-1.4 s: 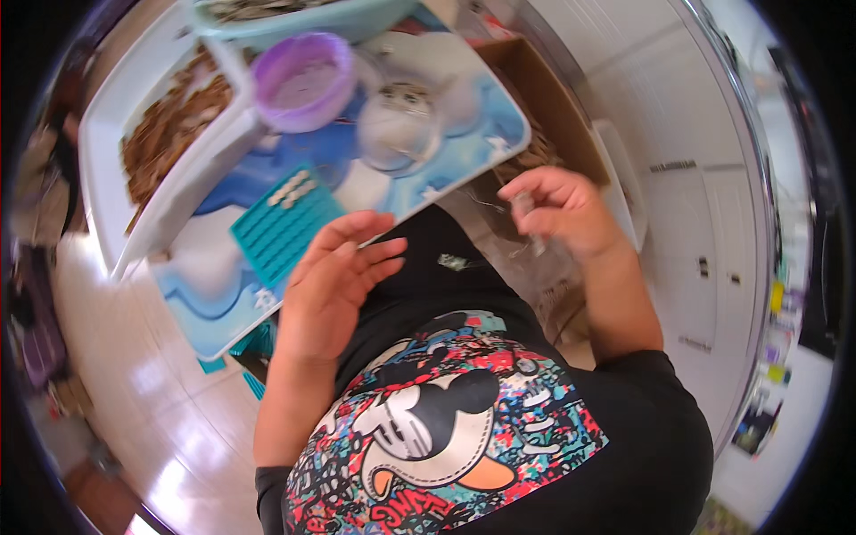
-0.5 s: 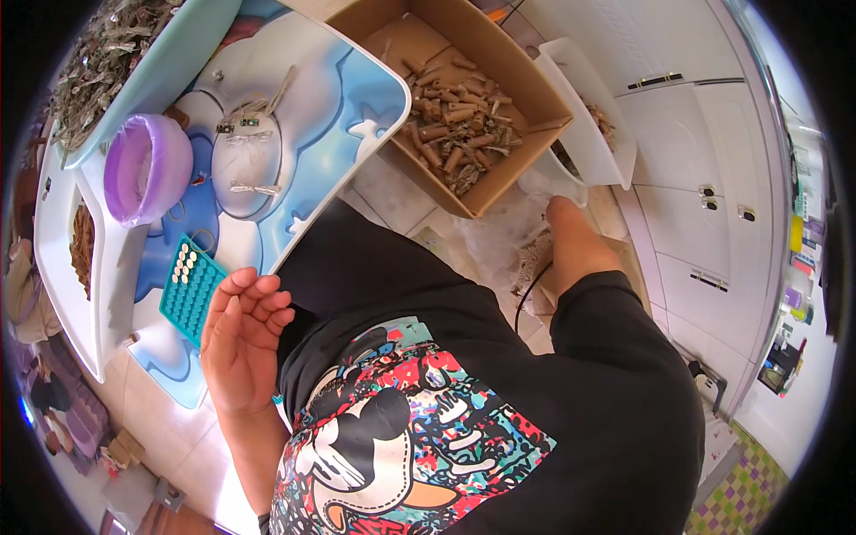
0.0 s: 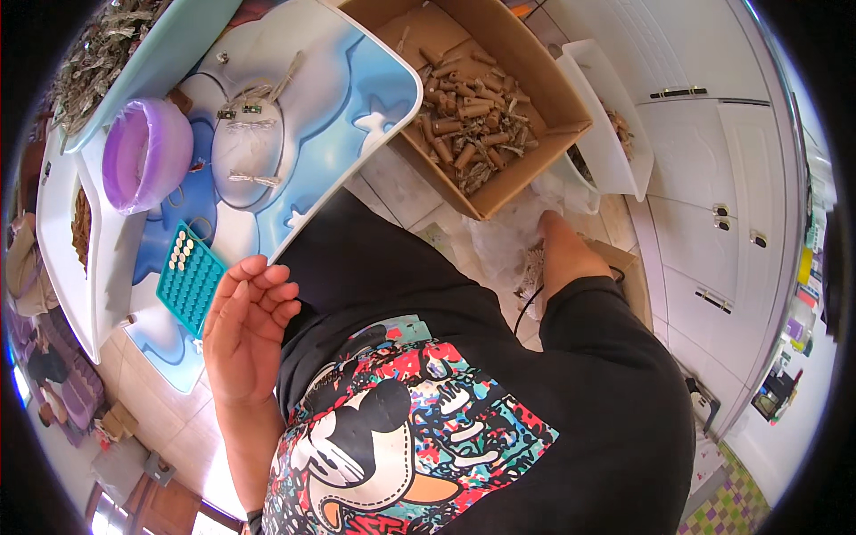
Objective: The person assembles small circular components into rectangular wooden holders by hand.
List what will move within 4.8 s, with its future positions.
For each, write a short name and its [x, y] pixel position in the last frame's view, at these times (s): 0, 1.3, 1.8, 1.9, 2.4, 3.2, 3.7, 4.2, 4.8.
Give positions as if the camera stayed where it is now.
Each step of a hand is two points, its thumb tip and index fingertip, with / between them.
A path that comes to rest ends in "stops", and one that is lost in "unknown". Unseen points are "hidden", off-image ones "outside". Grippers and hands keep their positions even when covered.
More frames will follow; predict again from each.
wire light string with circuit board: [254, 179] [207, 134] [246, 155] [240, 146] [224, 329] [239, 396] [240, 414] [201, 344] [211, 373]
left hand: [235, 289]/[257, 261] [227, 306]/[251, 284] [237, 303]/[262, 276] [235, 304]/[260, 277] [196, 297]/[226, 263] [225, 346]/[252, 350] [231, 361]/[257, 374] [229, 340]/[218, 317] [142, 346]/[139, 335]
right hand: [545, 228]/[546, 225] [245, 107]/[257, 99] [271, 139]/[265, 128] [266, 137]/[261, 125] [260, 325]/[250, 315] [217, 330]/[205, 323] [223, 348]/[210, 342] [204, 325]/[195, 324] [195, 313]/[188, 314]

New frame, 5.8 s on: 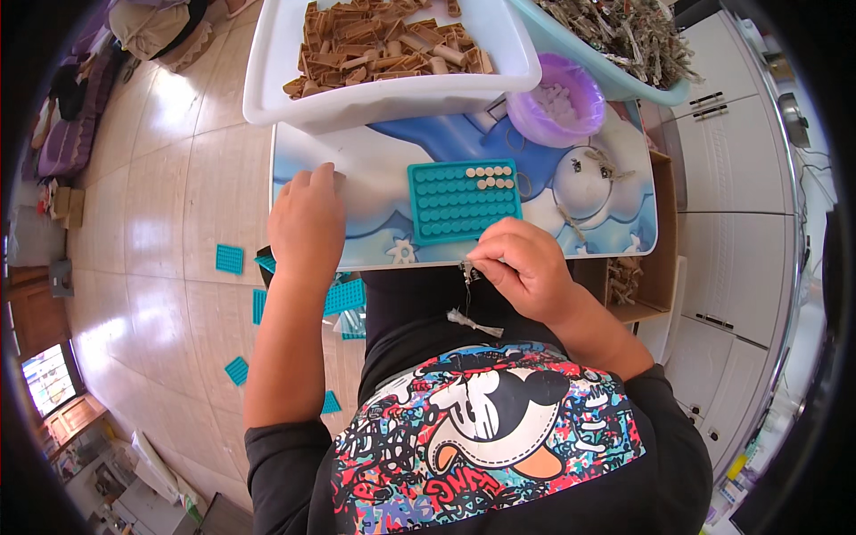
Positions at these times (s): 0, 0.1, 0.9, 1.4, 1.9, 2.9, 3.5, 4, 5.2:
wire light string with circuit board: [471, 314] [464, 310] [435, 284] [451, 285] [439, 295] [455, 277] [439, 290] [463, 276] [460, 273]
brown battery holder shell: [346, 179] [351, 183] [397, 217] [432, 239] [436, 244] [409, 226] [430, 237] [451, 229] [453, 230]
silver button battery: hidden hidden hidden hidden hidden hidden [508, 180] [498, 188] [457, 218]
left hand: [327, 193]/[327, 171] [349, 197]/[350, 175] [389, 209]/[393, 195] [421, 235]/[426, 208] [424, 235]/[433, 211] [396, 219]/[396, 197] [420, 225]/[426, 205] [437, 213]/[448, 203] [442, 217]/[451, 207]
right hand: [477, 264]/[483, 256] [472, 264]/[476, 256] [437, 230]/[437, 226] [445, 222]/[449, 218] [448, 226]/[451, 218] [444, 256]/[444, 226] [472, 234]/[473, 216] [505, 196]/[512, 187] [468, 227]/[474, 216]

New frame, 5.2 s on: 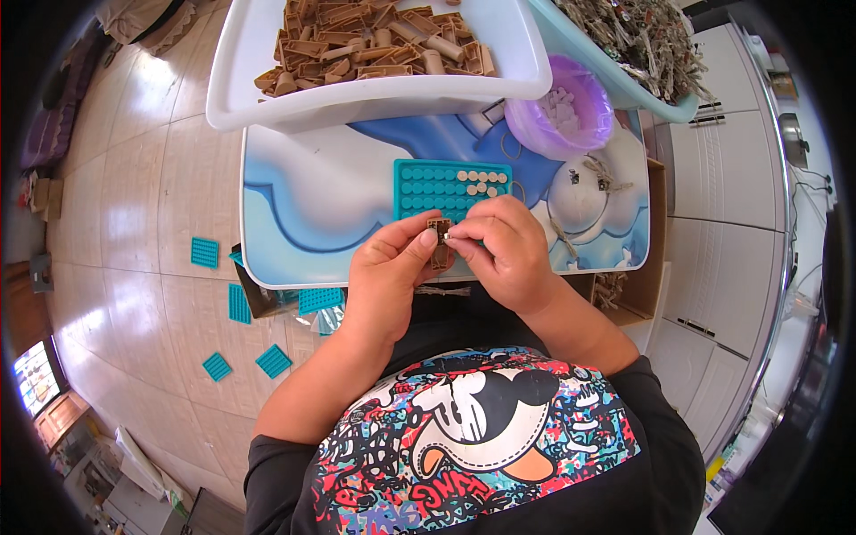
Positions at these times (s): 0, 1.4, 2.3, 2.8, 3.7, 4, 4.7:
wire light string with circuit board: [445, 290] [442, 291] [444, 290] [442, 289] [428, 295] [426, 291] [425, 300]
brown battery holder shell: [439, 243] [442, 246] [440, 241] [438, 243] [399, 237] [396, 231] [403, 238]
silver button battery: [445, 237] hidden [442, 237] [426, 235] [396, 232] [392, 227] [397, 235]
silver button battery: [492, 191] [445, 230] [442, 230] [427, 229] [398, 227] [394, 221] [399, 227]
silver button battery: [472, 190] [472, 190] [470, 201] [441, 229] [400, 221] [398, 216] [403, 220]
left hand: [428, 230]/[438, 217] [431, 232]/[438, 219] [430, 225]/[438, 215] [433, 229]/[440, 216] [387, 216]/[404, 208] [378, 212]/[403, 193] [380, 215]/[410, 202]
right hand: [456, 242]/[463, 232] [460, 238]/[468, 230] [478, 209]/[483, 199] [457, 236]/[459, 227] [420, 27]/[421, 16] [428, 18]/[424, 10] [427, 157]/[425, 139]

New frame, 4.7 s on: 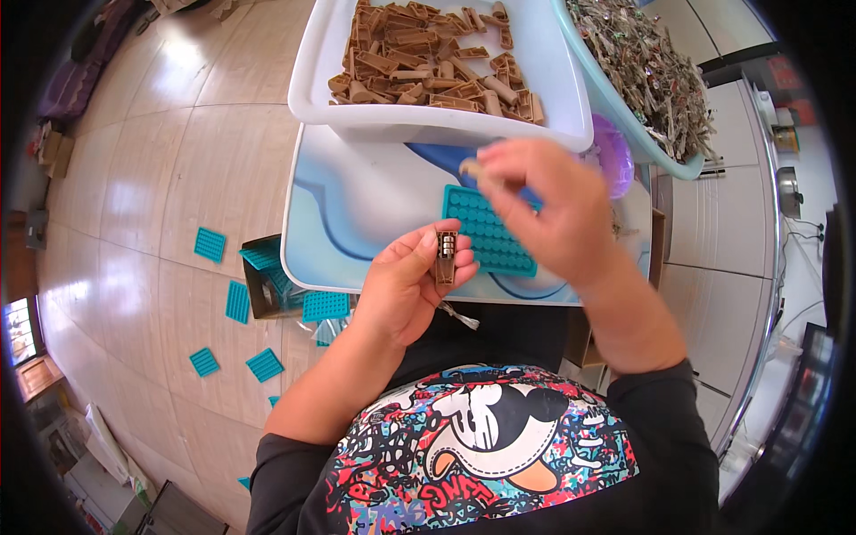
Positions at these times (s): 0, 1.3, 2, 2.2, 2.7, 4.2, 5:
wire light string with circuit board: [459, 316] hidden [496, 326] [490, 332] [482, 341] [485, 326] [496, 337]
brown battery holder shell: [445, 257] [483, 276] [514, 278] [509, 273] [488, 267] [485, 287] [493, 294]
brown cover shell: [475, 170] [486, 269] [516, 274] [512, 269] [492, 266] [488, 287] [496, 294]
small clear plastic tab: hidden hidden hidden hidden hidden [503, 265] [511, 283]
left hand: [428, 233]/[454, 225] [493, 279]/[485, 236] [504, 292]/[503, 278] [501, 281]/[500, 249] [478, 263]/[499, 239] [478, 267]/[497, 260] [483, 271]/[505, 260]
right hand: [494, 188]/[496, 173] [487, 305]/[501, 252] [534, 275]/[525, 256] [520, 269]/[521, 246] [564, 139]/[563, 134] [516, 271]/[512, 258] [517, 282]/[525, 279]

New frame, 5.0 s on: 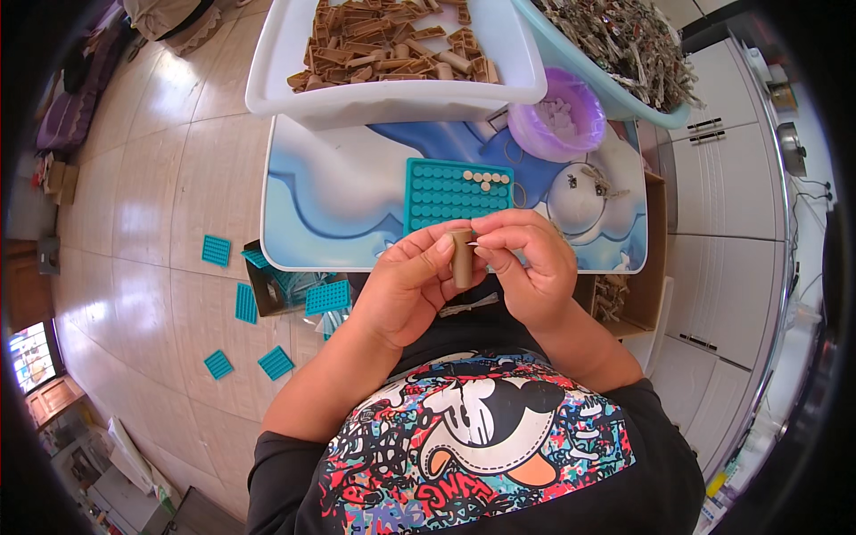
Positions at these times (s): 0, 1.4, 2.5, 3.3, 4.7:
wire light string with circuit board: [564, 241] [564, 241] [564, 241] [564, 241] [486, 240]
left hand: [445, 236]/[472, 225] [444, 245]/[452, 222] [438, 241]/[452, 229] [456, 215]/[464, 206] [481, 221]/[477, 204]
right hand: [482, 244]/[488, 239] [477, 239]/[487, 223] [473, 265]/[483, 242] [584, 211]/[592, 198] [500, 237]/[507, 222]

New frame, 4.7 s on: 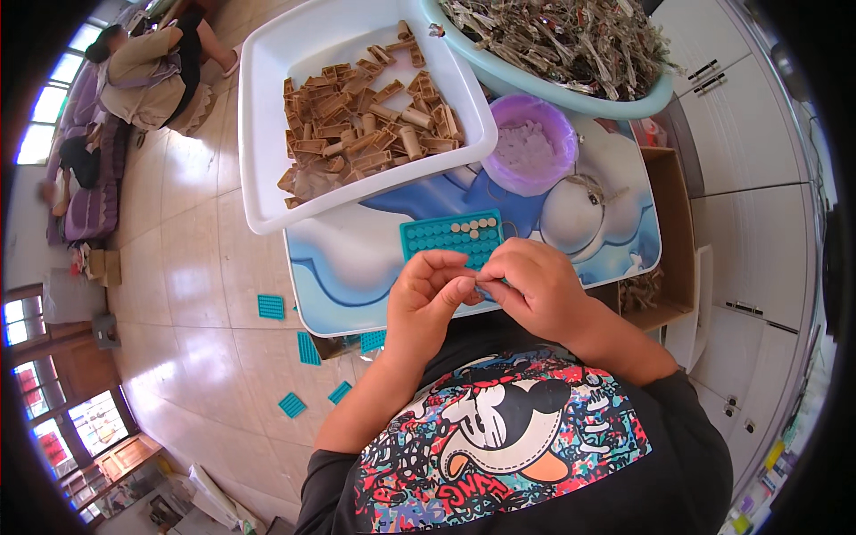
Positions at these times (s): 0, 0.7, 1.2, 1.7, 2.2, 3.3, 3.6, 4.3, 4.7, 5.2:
wire light string with circuit board: [479, 289] [559, 269] [564, 308] [538, 330] [528, 364] [488, 368] [510, 345] [505, 327] [507, 323] [504, 337]
brown half shell: hidden hidden hidden hidden [335, 107] [472, 316] hidden hidden hidden hidden
left hand: [467, 278]/[464, 260] [335, 142]/[335, 128] [359, 134]/[331, 149] [339, 119]/[330, 117] [324, 93]/[323, 86] [456, 311]/[467, 279] [321, 224]/[308, 189] [317, 100]/[303, 102] [330, 164]/[311, 167] [448, 286]/[437, 279]
right hand: [489, 287]/[489, 275] [556, 218]/[552, 217] [523, 258]/[519, 260] [506, 285]/[504, 286] [514, 305]/[509, 303] [490, 300]/[497, 298] [514, 287]/[514, 288] [506, 273]/[506, 272] [502, 270]/[501, 270] [504, 287]/[503, 286]

